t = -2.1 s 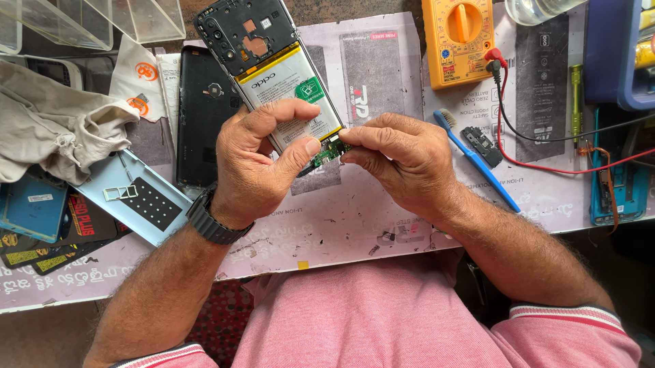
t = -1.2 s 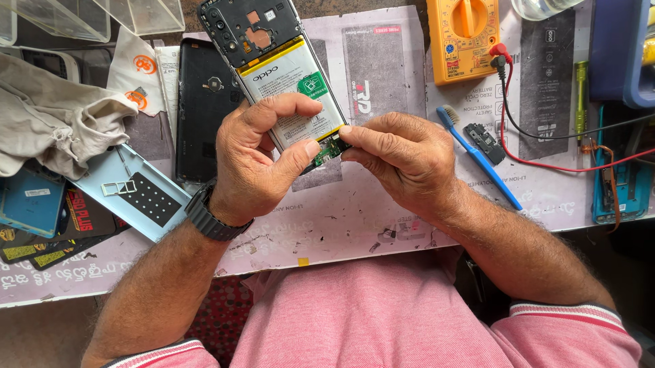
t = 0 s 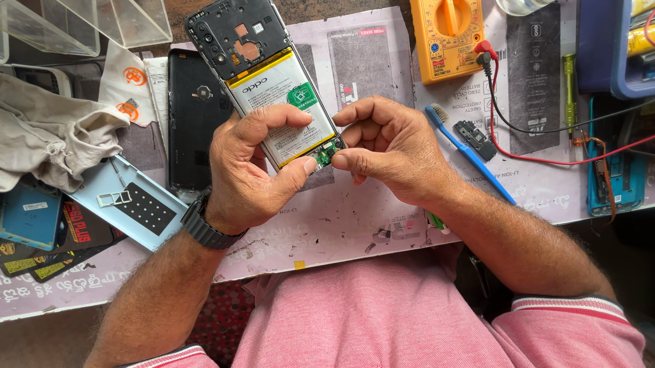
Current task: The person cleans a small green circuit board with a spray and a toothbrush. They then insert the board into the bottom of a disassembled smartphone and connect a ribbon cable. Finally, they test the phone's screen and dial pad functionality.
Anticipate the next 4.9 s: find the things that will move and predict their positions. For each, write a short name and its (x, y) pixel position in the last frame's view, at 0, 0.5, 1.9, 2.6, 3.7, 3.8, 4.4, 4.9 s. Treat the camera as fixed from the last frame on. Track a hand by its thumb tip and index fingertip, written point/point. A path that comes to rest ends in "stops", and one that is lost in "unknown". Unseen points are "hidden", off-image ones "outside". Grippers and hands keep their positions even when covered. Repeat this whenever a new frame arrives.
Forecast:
disassembled Oppo smartphone: (266, 84) (262, 83) (271, 88) (273, 90) (273, 94) stops
small green circuit board: (325, 152) (326, 152) (328, 158) (327, 162) (327, 169) stops
left hand: (311, 162)/(304, 121) (311, 163)/(300, 122) (319, 166)/(309, 127) (321, 170)/(313, 130) (319, 157)/(311, 139) (316, 156)/(311, 139) stops
right hand: (340, 158)/(336, 122) (346, 158)/(339, 123) (340, 160)/(332, 132) (339, 155)/(332, 137) (336, 162)/(333, 143) stops

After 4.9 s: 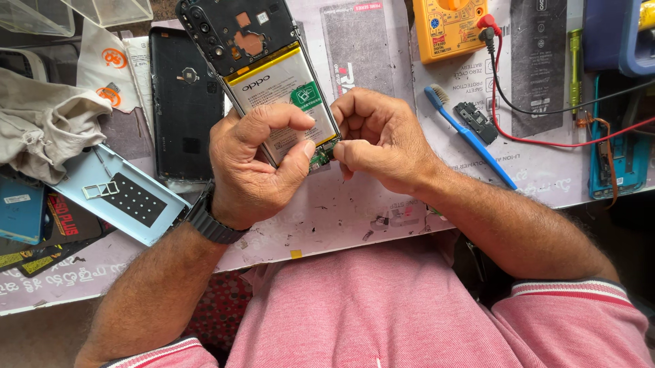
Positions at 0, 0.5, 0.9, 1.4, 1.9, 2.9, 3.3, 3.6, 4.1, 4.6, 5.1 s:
disassembled Oppo smartphone: (262, 78) (261, 73) (241, 72) (217, 75) (316, 129) (345, 216) (341, 227) stops
small green circuit board: (321, 156) (327, 151) (317, 145) (342, 149) (422, 87) (356, 178) (347, 189) stops
left hand: (308, 141)/(305, 121) (314, 140)/(308, 115) (300, 135)/(290, 111) (274, 175)/(278, 104) (349, 275)/(336, 219) (329, 194)/(336, 175) (325, 199)/(332, 187) (328, 200)/(333, 192) (329, 206)/(332, 199) (331, 204)/(327, 193) (330, 199)/(326, 190)
right hand: (339, 149)/(330, 129) (347, 146)/(328, 130) (348, 151)/(350, 112) (322, 180)/(313, 134) (401, 131)/(393, 105) (367, 196)/(350, 178) (354, 203)/(346, 186) (348, 199)/(349, 185) (350, 204)/(349, 189) (347, 207)/(348, 189) (343, 204)/(345, 188)

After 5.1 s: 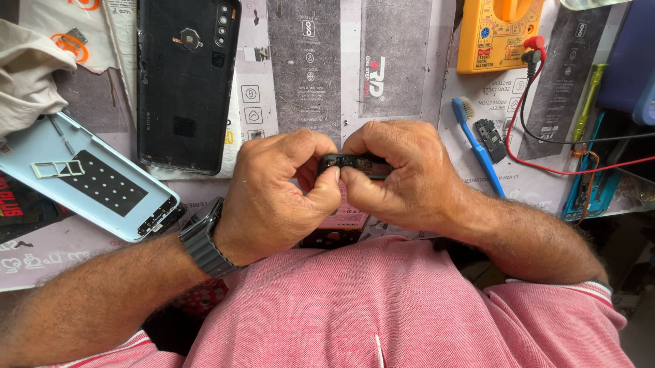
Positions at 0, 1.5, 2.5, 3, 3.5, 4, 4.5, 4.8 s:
small green circuit board: (353, 164) (346, 176) (338, 159) (349, 158) (337, 154) (334, 154) (352, 156) (359, 173)
left hand: (337, 170)/(335, 160) (328, 182)/(329, 168) (323, 166)/(332, 151) (324, 165)/(333, 151) (320, 160)/(336, 151) (320, 159)/(333, 152) (326, 161)/(332, 157) (329, 179)/(337, 171)
right hand: (348, 177)/(352, 160) (356, 188)/(350, 170) (351, 159)/(345, 156) (362, 165)/(348, 141) (362, 176)/(343, 160) (358, 175)/(346, 152) (353, 180)/(346, 151) (358, 196)/(355, 167)

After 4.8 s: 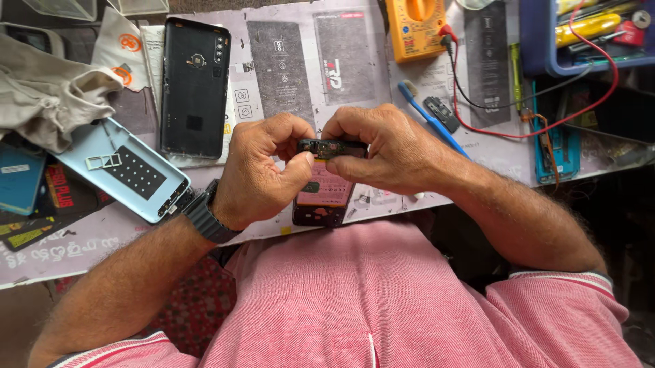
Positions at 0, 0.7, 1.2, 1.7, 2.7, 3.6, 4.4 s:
disassembled Oppo smartphone: (325, 184) (340, 153) (281, 144) (274, 118) (306, 94) stops
small green circuit board: (331, 148) (388, 101) hidden hidden hidden hidden hidden
left hand: (307, 154)/(312, 146) (269, 121)/(269, 90) (193, 107)/(305, 76) (196, 93)/(307, 43) (238, 58)/(335, 41) (228, 71)/(326, 41) (231, 69)/(329, 34)
right hand: (333, 167)/(328, 146) (380, 134)/(383, 104) (325, 208)/(321, 215) (327, 212)/(354, 181) (320, 159)/(346, 92) (308, 187)/(304, 110) (307, 180)/(302, 97)

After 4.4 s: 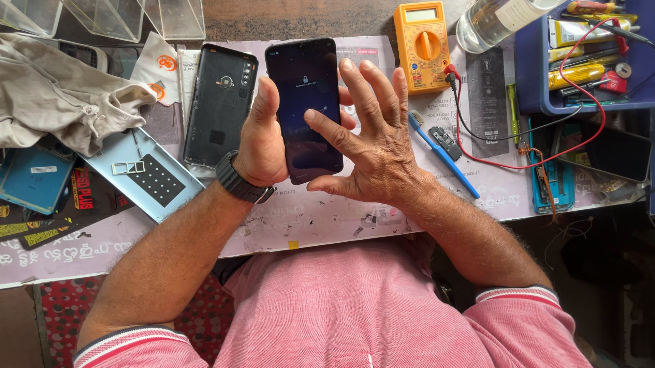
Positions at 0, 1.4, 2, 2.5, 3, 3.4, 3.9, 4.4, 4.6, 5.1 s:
disassembled Oppo smartphone: (307, 110) (308, 92) (321, 78) (303, 81) (257, 122) (203, 92) (208, 96) (244, 88) (261, 92) (280, 99)
small green circuit board: hidden hidden hidden hidden hidden (226, 144) (232, 148) (262, 158) (276, 160) (290, 166)
left hand: (253, 83)/(331, 69) (250, 63)/(315, 55) (247, 85)/(306, 38) (302, 103)/(297, 54) (254, 86)/(262, 84) (174, 74)/(209, 73) (177, 72)/(227, 60) (221, 90)/(269, 61) (241, 93)/(283, 61) (268, 96)/(306, 77)
right hand: (306, 193)/(306, 117) (341, 159)/(327, 126) (353, 149)/(341, 116) (328, 172)/(330, 118) (383, 160)/(394, 124) (413, 164)/(419, 139) (409, 164)/(413, 142) (473, 143)/(482, 127) (481, 148)/(484, 140) (445, 154)/(451, 144)

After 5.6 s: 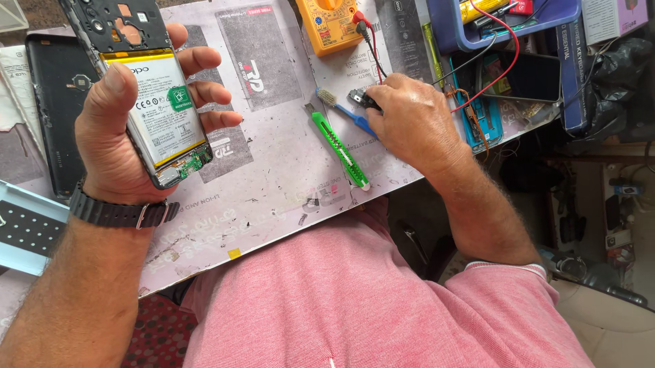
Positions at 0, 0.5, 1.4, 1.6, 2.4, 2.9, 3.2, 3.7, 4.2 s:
disassembled Oppo smartphone: (146, 87) (157, 98) (166, 109) (164, 113) (158, 115) (157, 114) (158, 112) (174, 111) (177, 108)
small green circuit board: (190, 164) (203, 176) (211, 177) (211, 171) hidden hidden hidden hidden hidden
small black speaker module: (363, 100) (354, 125) (252, 157) (239, 168) (218, 176) (200, 177) (211, 173) stops
left hand: (114, 79)/(175, 49) (123, 83)/(194, 54) (108, 92)/(192, 52) (98, 99)/(185, 51) (92, 112)/(177, 52) (80, 106)/(179, 58) (80, 108)/(177, 54) (90, 107)/(183, 59) (121, 111)/(189, 54)
right hand: (367, 111)/(369, 94) (380, 127)/(346, 129) (270, 161)/(263, 125) (264, 168)/(257, 138) (241, 186)/(232, 153) (243, 186)/(237, 130) (243, 160)/(240, 139) (235, 162)/(230, 155) (239, 159)/(235, 148)

